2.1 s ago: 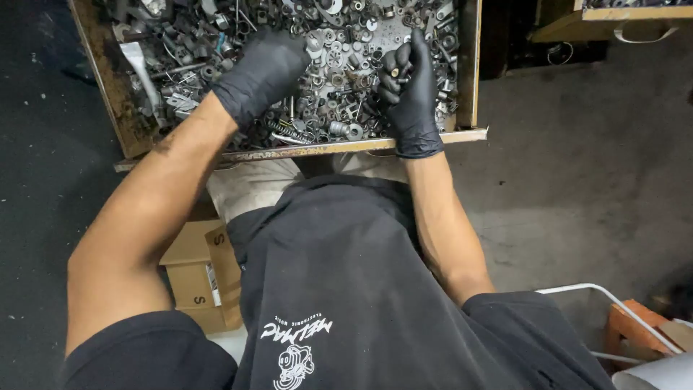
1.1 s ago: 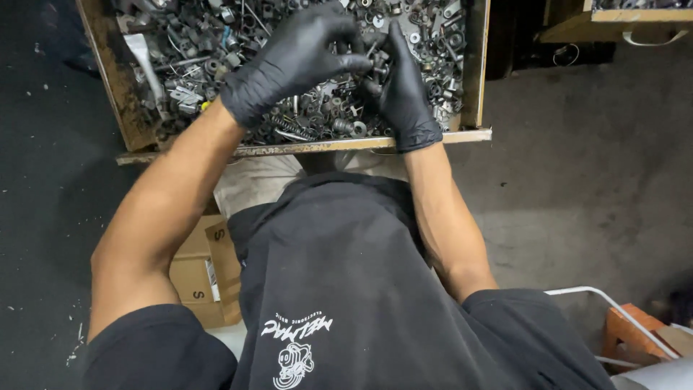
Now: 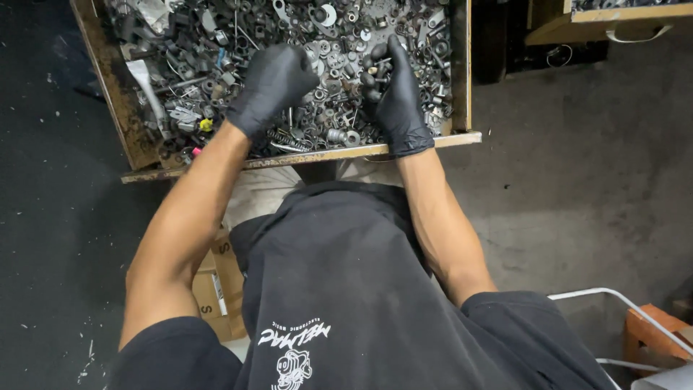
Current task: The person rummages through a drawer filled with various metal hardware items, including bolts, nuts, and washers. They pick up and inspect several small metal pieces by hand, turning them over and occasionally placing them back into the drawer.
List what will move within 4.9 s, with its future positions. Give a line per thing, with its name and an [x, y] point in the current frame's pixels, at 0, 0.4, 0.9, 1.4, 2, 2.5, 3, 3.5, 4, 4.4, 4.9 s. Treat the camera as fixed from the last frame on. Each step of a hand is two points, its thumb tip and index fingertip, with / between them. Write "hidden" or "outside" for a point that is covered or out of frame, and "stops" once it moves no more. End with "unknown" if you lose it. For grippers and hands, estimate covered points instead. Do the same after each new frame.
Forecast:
long silver pin: [288, 146] [288, 146] [288, 146] [288, 146] [288, 146] [288, 146] [288, 146] [316, 131] [298, 81] [279, 56] [279, 56]
left hand: [307, 73]/[308, 83] [389, 34]/[377, 38] [303, 73]/[306, 60] [317, 135]/[307, 79] [311, 119]/[311, 72] [296, 75]/[290, 43] [285, 71]/[291, 52] [313, 139]/[316, 82] [283, 80]/[312, 62] [298, 108]/[302, 117] [303, 116]/[297, 124]
right hand: [391, 38]/[376, 58] [391, 25]/[364, 41] [398, 33]/[385, 56] [400, 33]/[387, 56] [395, 35]/[383, 58] [398, 34]/[386, 57] [395, 36]/[386, 60] [397, 32]/[386, 57] [397, 34]/[384, 58] [396, 34]/[382, 57] [375, 44]/[365, 57]

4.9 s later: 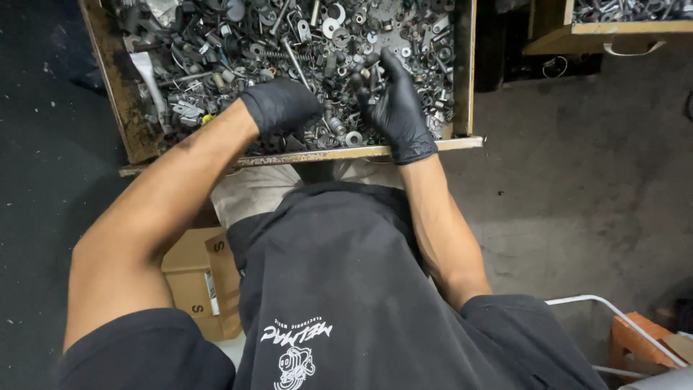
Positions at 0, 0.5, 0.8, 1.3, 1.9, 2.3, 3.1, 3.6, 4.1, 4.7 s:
handful of small bolts with a brass piece: [372, 82] [362, 82] [370, 81] [374, 88] [375, 92] [381, 109] [373, 109] [378, 120] [413, 116] [529, 76]
silver bolt with washer and nut: hidden hidden hidden hidden [332, 101] [357, 73] [362, 80] [376, 81] [407, 82] [540, 25]
left hand: [307, 118]/[301, 125] [356, 94]/[355, 87] [327, 105]/[328, 97] [323, 120]/[323, 123] [328, 95]/[326, 97] [334, 69]/[334, 71] [363, 85]/[357, 77] [367, 84]/[373, 90] [396, 82]/[405, 98] [526, 45]/[520, 35]
right hand: [382, 49]/[371, 62] [369, 49]/[344, 72] [376, 46]/[371, 68] [380, 45]/[377, 77] [378, 49]/[373, 79] [384, 72]/[358, 76] [381, 71]/[368, 64] [381, 84]/[377, 61] [433, 74]/[411, 68] [568, 34]/[542, 34]

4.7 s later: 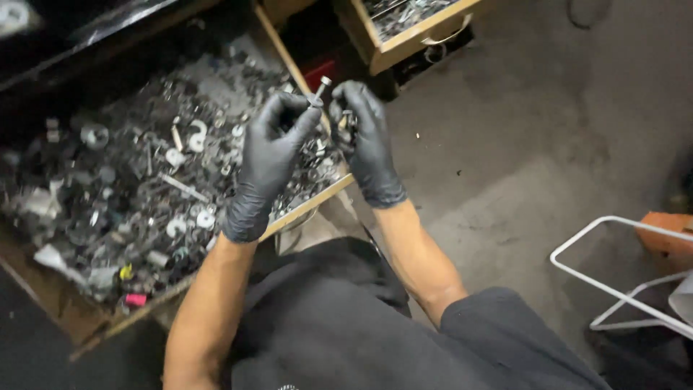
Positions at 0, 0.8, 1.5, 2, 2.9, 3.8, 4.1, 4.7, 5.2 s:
silver bolt with washer and nut: [319, 92] [323, 53] [294, 114] [258, 150] [239, 175] [208, 188] [208, 183] [212, 167] [241, 156]
left hand: [318, 112]/[312, 105] [314, 64]/[315, 66] [288, 119]/[282, 108] [251, 153]/[246, 142] [218, 177]/[234, 179] [187, 186]/[204, 187] [188, 190]/[206, 188] [209, 174]/[209, 162] [236, 161]/[230, 149]
right hand: [350, 84]/[335, 91] outside [311, 103]/[308, 94] [271, 141]/[269, 134] [247, 171]/[262, 185] [202, 200]/[208, 184] [216, 179]/[225, 180] [222, 165]/[213, 153] [237, 161]/[226, 141]

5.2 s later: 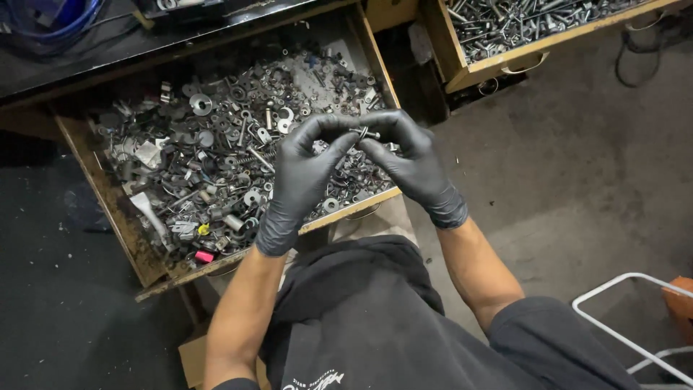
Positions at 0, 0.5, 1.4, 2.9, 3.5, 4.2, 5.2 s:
silver bolt with washer and nut: [365, 132] [348, 135] [350, 140] [305, 134] [318, 136] [326, 136] hidden
left hand: [359, 136]/[356, 125] [338, 130]/[336, 145] [343, 148]/[339, 138] [283, 136]/[294, 125] [323, 145]/[313, 123] [333, 142]/[324, 127] [294, 59]/[268, 7]
right hand: [359, 136]/[357, 117] [339, 143]/[347, 115] [340, 152]/[351, 121] [306, 142]/[302, 120] [323, 138]/[321, 127] [328, 146]/[329, 125] unknown

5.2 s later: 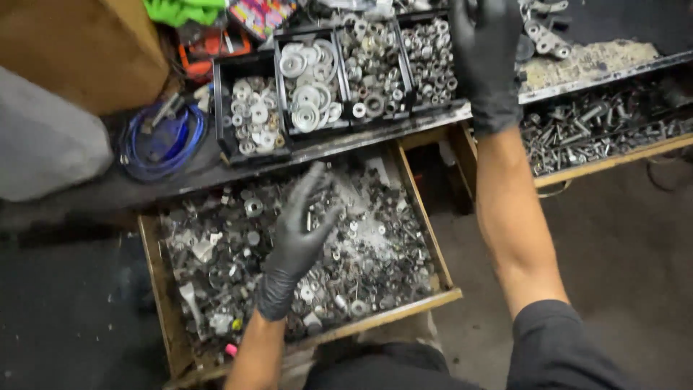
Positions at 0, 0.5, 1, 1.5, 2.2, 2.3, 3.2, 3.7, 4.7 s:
left hand: [341, 210]/[324, 168] [333, 298]/[327, 272] [331, 306]/[325, 299] [326, 304]/[320, 293] [330, 309]/[327, 274] [332, 306]/[324, 264] [288, 299]/[291, 289] [308, 304]/[307, 285] [324, 300]/[299, 285]

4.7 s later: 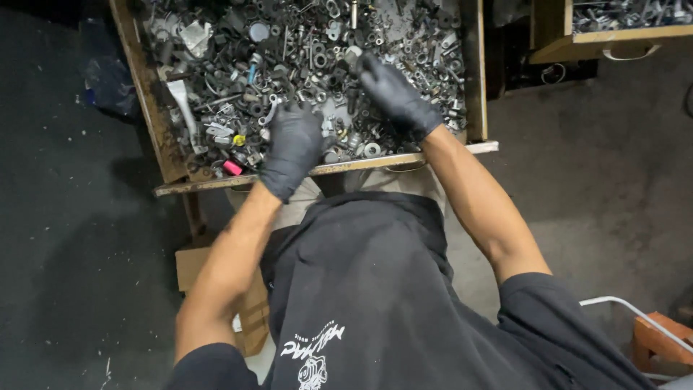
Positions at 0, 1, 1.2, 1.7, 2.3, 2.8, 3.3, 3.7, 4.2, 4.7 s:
few dark bolts: hidden hidden hidden hidden hidden [439, 85] [418, 84] [437, 87] [444, 80] [435, 87]
left hand: [340, 141]/[314, 120] [327, 95]/[327, 86] [317, 80]/[292, 66] [318, 102]/[321, 89] [366, 87]/[358, 86] [374, 102]/[379, 94] [401, 68]/[387, 71] [382, 83]/[381, 78] [396, 148]/[399, 116] [350, 100]/[358, 92]
right hand: [359, 69]/[352, 67] [401, 78]/[387, 78] [399, 78]/[388, 82] [438, 63]/[414, 58] [424, 57]/[396, 57] [459, 51]/[445, 67] [440, 47]/[414, 55] [454, 48]/[449, 78] [473, 49]/[446, 51] [449, 50]/[440, 65]

